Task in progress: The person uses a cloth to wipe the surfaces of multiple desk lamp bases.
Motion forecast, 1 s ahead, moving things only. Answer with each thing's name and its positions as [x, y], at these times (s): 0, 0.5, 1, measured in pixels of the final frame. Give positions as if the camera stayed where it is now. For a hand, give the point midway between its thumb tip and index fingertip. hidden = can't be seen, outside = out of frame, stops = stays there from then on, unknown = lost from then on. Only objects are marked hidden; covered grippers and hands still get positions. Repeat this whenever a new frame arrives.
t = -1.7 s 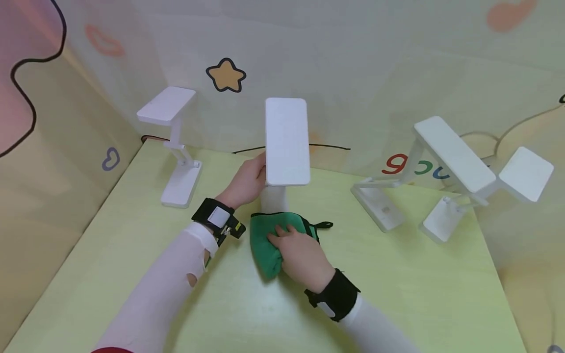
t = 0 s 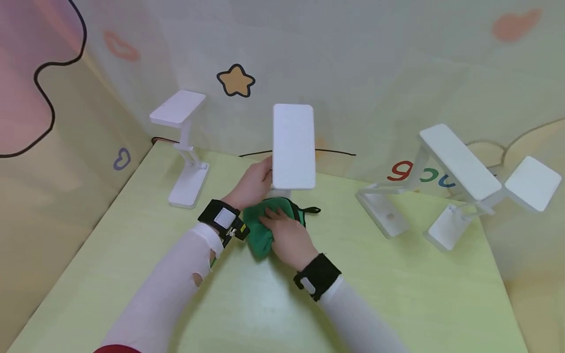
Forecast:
green cloth with black trim: [264, 221] [282, 220] [278, 239]
right hand: [275, 221] [294, 222] [292, 239]

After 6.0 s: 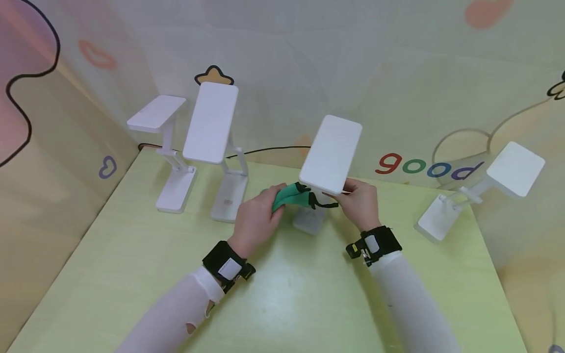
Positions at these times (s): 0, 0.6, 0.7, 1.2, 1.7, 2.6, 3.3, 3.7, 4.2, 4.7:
green cloth with black trim: hidden [309, 217] [311, 212] [315, 212] [314, 221] [318, 224] [313, 226] [318, 217] [317, 222] [320, 225]

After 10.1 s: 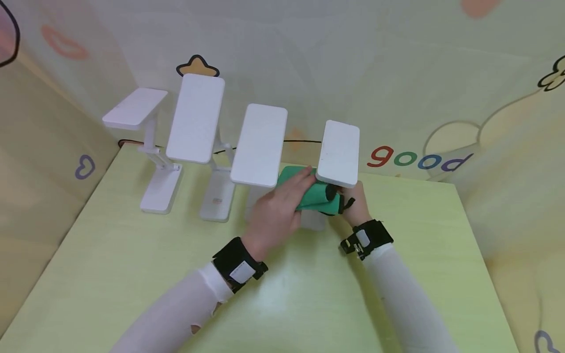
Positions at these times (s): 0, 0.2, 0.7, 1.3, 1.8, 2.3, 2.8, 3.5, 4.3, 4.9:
green cloth with black trim: [314, 193] [317, 210] [316, 206] [311, 217] [316, 203] [313, 217] [314, 204] [312, 211] [310, 216] [310, 225]
left hand: [308, 190] [322, 214] [324, 205] [323, 223] [326, 206] [324, 222] [324, 206] [321, 215] [320, 220] [321, 225]
right hand: [334, 182] [329, 181] [323, 180] stops

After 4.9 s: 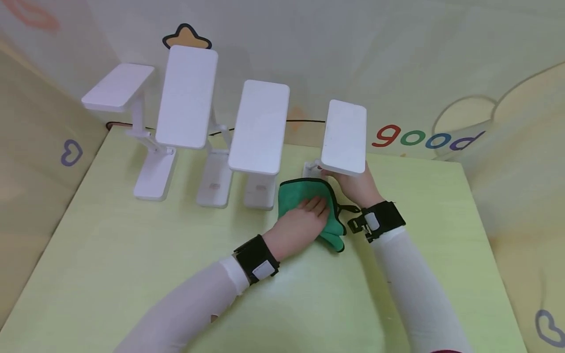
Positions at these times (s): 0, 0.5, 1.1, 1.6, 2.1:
green cloth with black trim: [313, 209] [313, 189] [318, 214] [320, 216] [299, 248]
white desk lamp with short head: [334, 165] [335, 165] [335, 164] [330, 156] [329, 153]
left hand: [324, 209] [324, 190] [325, 216] [318, 207] [309, 250]

